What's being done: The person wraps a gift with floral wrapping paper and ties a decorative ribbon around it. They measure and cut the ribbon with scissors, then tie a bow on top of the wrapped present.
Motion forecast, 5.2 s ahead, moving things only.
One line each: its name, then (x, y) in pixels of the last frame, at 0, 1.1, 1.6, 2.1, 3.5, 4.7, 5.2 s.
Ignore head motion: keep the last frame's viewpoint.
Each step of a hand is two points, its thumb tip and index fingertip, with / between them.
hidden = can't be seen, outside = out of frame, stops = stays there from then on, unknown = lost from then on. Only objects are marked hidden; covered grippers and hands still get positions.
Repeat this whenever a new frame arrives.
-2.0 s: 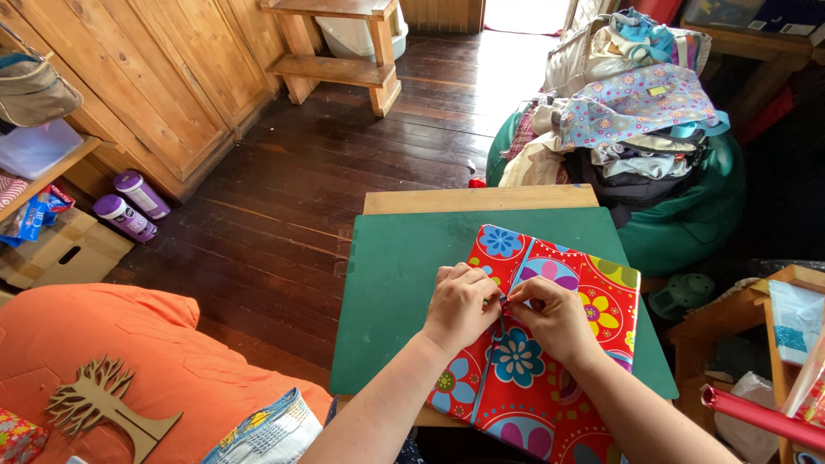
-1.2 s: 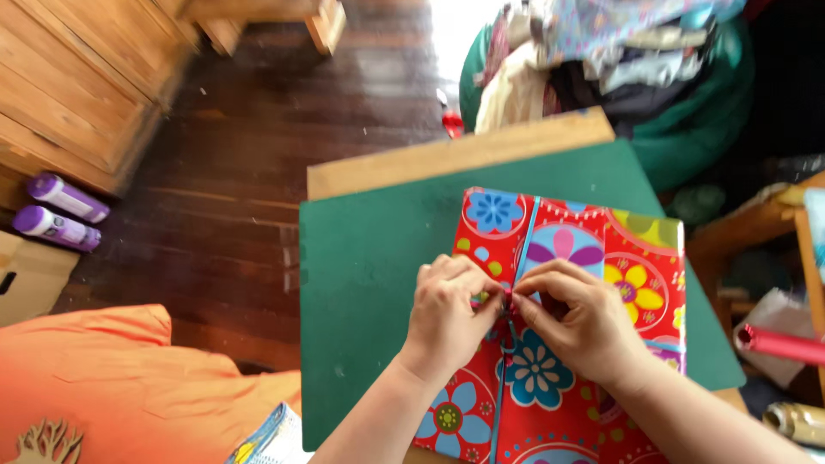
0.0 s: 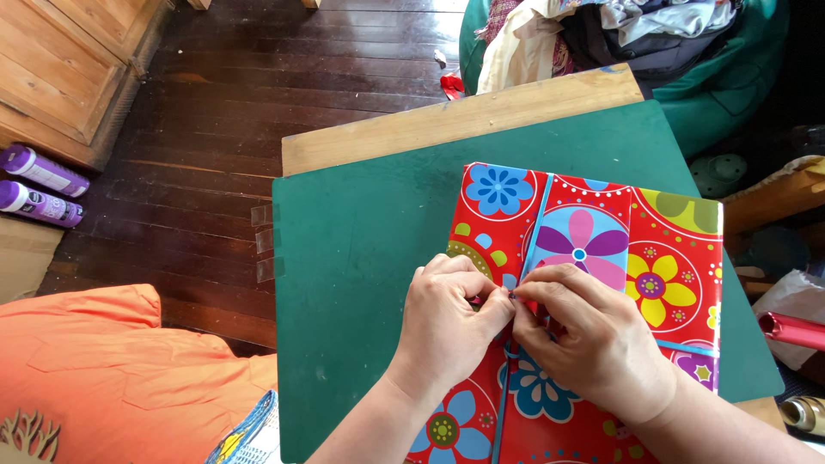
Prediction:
blue and red ribbon bow: (512, 300) (516, 317) (520, 309) (518, 319) (513, 326) stops
left hand: (506, 293)/(498, 305) (497, 295)/(486, 303) (484, 297)/(476, 308) (484, 266)/(475, 267) (529, 288)/(534, 285) (495, 336)/(485, 334) (504, 339)/(492, 335)
right hand: (520, 311)/(521, 292) (547, 293)/(548, 291) (557, 285)/(557, 294) (560, 282)/(556, 273) (519, 303)/(526, 288) (534, 368)/(539, 342) (521, 340)/(526, 334)

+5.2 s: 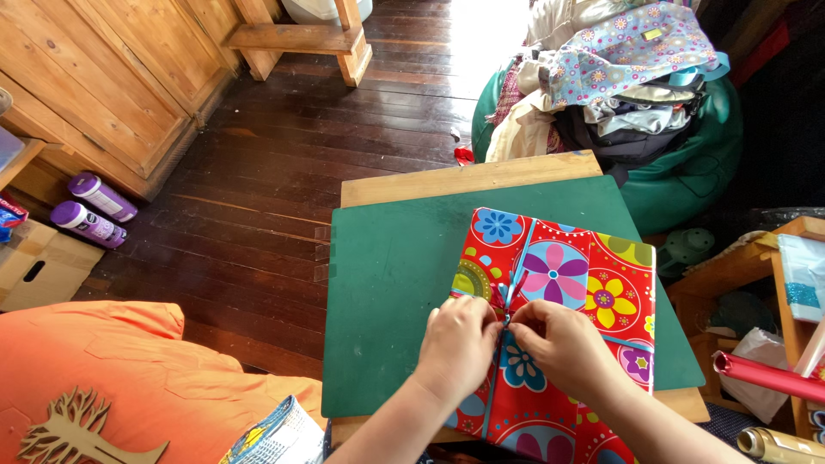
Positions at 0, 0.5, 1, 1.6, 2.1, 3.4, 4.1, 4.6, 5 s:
left hand: (499, 325)/(490, 323) (499, 304)/(491, 308) (500, 303)/(494, 310) (487, 324)/(490, 313) (493, 323)/(487, 310) (490, 315)/(483, 310) (500, 334)/(486, 322) (484, 332)/(481, 326) (491, 339)/(489, 331)
right hand: (512, 326)/(516, 326) (520, 330)/(520, 325) (502, 338)/(516, 340) (516, 329)/(534, 318) (515, 319)/(520, 322) (521, 318)/(525, 320) (484, 302)/(506, 296) (484, 283)/(496, 299) (489, 274)/(496, 279)

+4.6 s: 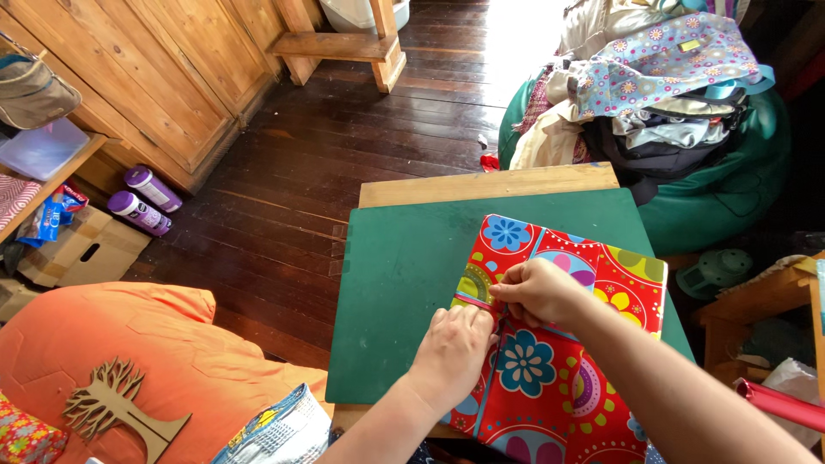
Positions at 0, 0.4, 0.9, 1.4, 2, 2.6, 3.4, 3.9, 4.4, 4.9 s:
left hand: (487, 336)/(485, 330) (494, 344)/(493, 336) (483, 299)/(475, 297) (511, 311)/(493, 306) (513, 311)/(492, 307) (506, 312)/(496, 276) (493, 291)/(500, 283) (490, 302)/(488, 297) (491, 303)/(488, 299) (486, 302)/(484, 288)
right hand: (491, 289)/(502, 305) (497, 280)/(504, 285) (517, 320)/(537, 296) (513, 329)/(521, 322) (529, 312)/(532, 308) (510, 305)/(501, 294) (527, 287)/(519, 275) (509, 291)/(497, 274) (504, 310)/(484, 292) (510, 295)/(504, 289)

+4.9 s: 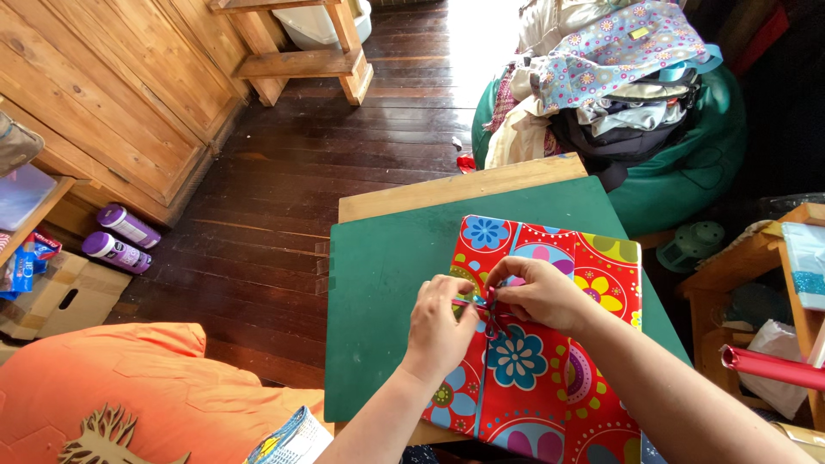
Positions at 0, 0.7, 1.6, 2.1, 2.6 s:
gift wrapped in red floral paper: (535, 344) (535, 344) (531, 319) (515, 322) (515, 322)
blue and red ribbon bow: (489, 309) (495, 322) (498, 277) (499, 267) (497, 270)
left hand: (472, 304)/(468, 290) (479, 317)/(479, 298) (431, 363)/(454, 337) (485, 280)/(478, 260) (494, 281)/(492, 276)
right hand: (495, 294)/(489, 288) (522, 280)/(514, 268) (606, 250)/(608, 236) (515, 278)/(516, 259) (503, 283)/(506, 273)

